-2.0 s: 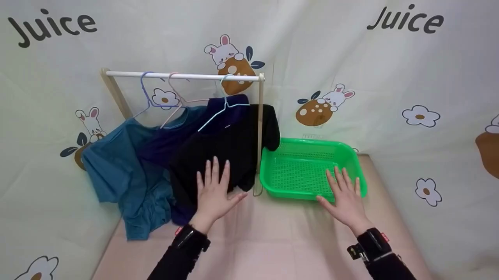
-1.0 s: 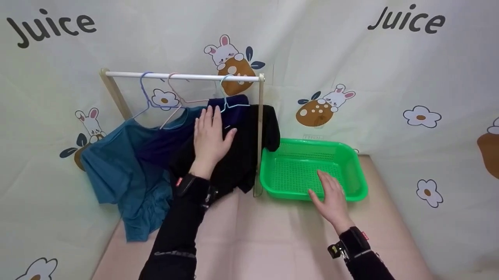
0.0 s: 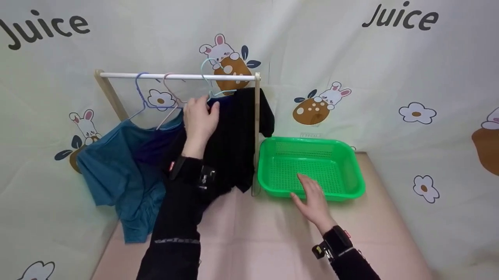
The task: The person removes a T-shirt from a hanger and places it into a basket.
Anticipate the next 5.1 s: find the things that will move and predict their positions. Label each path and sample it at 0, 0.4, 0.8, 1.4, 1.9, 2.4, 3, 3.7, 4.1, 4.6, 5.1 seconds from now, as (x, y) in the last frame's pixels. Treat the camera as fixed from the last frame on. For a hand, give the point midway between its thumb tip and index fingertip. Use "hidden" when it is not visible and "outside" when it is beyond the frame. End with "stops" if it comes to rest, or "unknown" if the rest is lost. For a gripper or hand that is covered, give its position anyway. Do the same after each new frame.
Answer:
black T-shirt: (228, 144) (215, 148) (212, 161) (209, 172) (207, 169) (220, 165) (243, 175) (256, 185) (259, 184) (267, 192) (266, 201)
light blue hanger: (214, 98) (196, 110) (195, 132) (192, 151) (189, 141) (201, 132) (233, 144) (228, 154) (222, 157) (230, 157) (245, 161)
left hand: (211, 104) (189, 111) (188, 132) (184, 153) (180, 142) (194, 132) (226, 142) (220, 152) (212, 156) (218, 154) (235, 158)
right hand: (292, 186) (292, 188) (291, 187) (286, 181) (289, 169) (302, 157) (308, 156) (334, 173) (347, 174) (335, 181) (309, 189)

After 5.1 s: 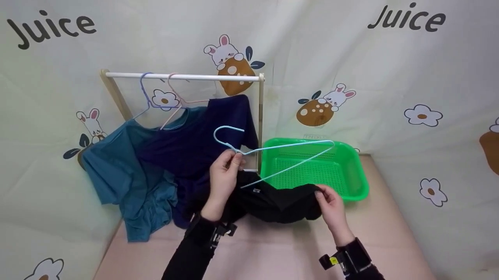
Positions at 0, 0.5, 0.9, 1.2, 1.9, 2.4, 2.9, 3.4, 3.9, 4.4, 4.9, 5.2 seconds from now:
black T-shirt: (269, 202) (261, 214) (257, 211) (257, 211) (259, 217) stops
light blue hanger: (249, 162) (248, 159) (227, 157) (216, 155) (199, 149) (211, 130) (232, 117) (238, 116) (241, 118) stops
left hand: (238, 158) (236, 156) (216, 152) (203, 151) (185, 143) (201, 121) (222, 109) (233, 108) (231, 117) (234, 138) (231, 155) (234, 164)
right hand: (312, 191) (299, 204) (308, 205) (320, 209) (337, 211) (336, 206) (327, 207) (323, 210) (305, 212) (282, 216) (273, 216) (270, 218)

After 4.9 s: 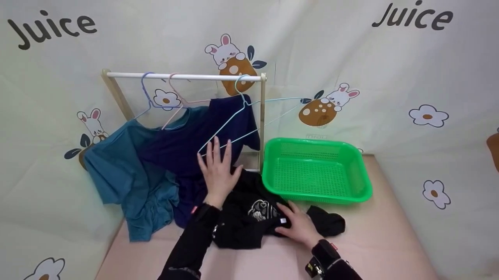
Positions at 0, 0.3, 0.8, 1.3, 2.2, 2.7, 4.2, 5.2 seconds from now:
black T-shirt: (260, 218) (260, 218) (260, 218) (255, 210) (298, 170) (330, 159) (324, 172) (324, 172)
left hand: (233, 155) (236, 164) (241, 176) (230, 183) (210, 182) (199, 185) (172, 145) (176, 124)
right hand: (274, 217) (272, 219) (275, 222) (278, 201) (326, 145) (350, 136) (349, 183) (343, 196)

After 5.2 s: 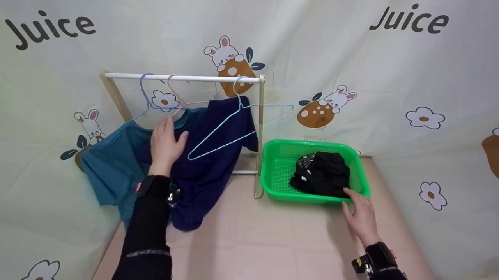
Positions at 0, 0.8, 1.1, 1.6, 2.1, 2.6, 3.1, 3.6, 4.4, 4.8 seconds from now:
navy blue T-shirt: (200, 158) (200, 156) (199, 157) (200, 174) (201, 184) (201, 191) (208, 195) (214, 192) (237, 191) (240, 194)
pink hanger: (182, 109) (186, 105) (182, 107) (179, 136) (177, 159) (185, 172) (200, 176) (210, 176) (231, 174) (234, 176)
left hand: (175, 126) (179, 117) (177, 116) (169, 142) (169, 166) (177, 179) (193, 184) (201, 181) (224, 175) (227, 176)
right hand: (341, 198) (342, 196) (341, 196) (338, 196) (331, 197) (322, 195) (308, 192) (291, 188) (292, 175) (295, 183)

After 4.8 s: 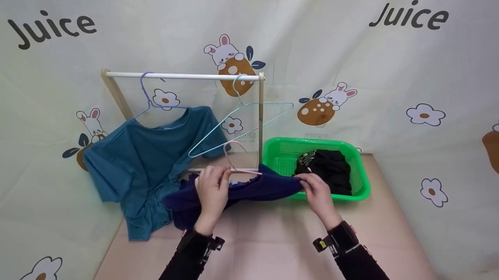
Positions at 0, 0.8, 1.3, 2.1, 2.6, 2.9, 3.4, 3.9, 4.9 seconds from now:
navy blue T-shirt: (240, 191) (244, 195) (248, 200) (249, 203) (247, 206) (245, 207) (245, 208) (243, 209) (241, 209)
pink hanger: (235, 173) (224, 181) (227, 188) (228, 188) (243, 186) (245, 178) (247, 166) (234, 162) (164, 147)
left hand: (227, 173) (216, 182) (217, 190) (216, 190) (232, 184) (235, 176) (236, 164) (223, 157) (148, 146)
right hand: (296, 180) (318, 187) (328, 196) (324, 204) (306, 207) (301, 207) (298, 208) (297, 209) (303, 212)

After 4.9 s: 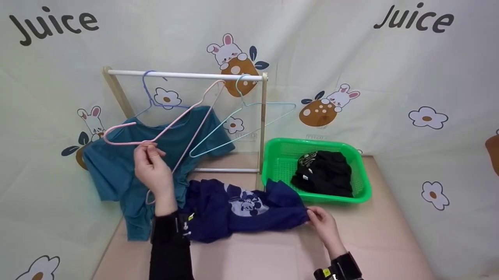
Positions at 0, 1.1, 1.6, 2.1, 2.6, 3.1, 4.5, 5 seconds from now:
navy blue T-shirt: (242, 209) (244, 210) (246, 211) (247, 211) (242, 211) (242, 211) (235, 208) (238, 196)
pink hanger: (166, 146) (198, 122) (210, 115) (216, 120) (224, 118) stops
left hand: (149, 145) (194, 112) (204, 103) (212, 110) (204, 117) (201, 127) (183, 157) (181, 164)
right hand: (304, 214) (309, 219) (309, 221) (308, 220) (290, 211) (266, 224) (270, 202) (274, 170)

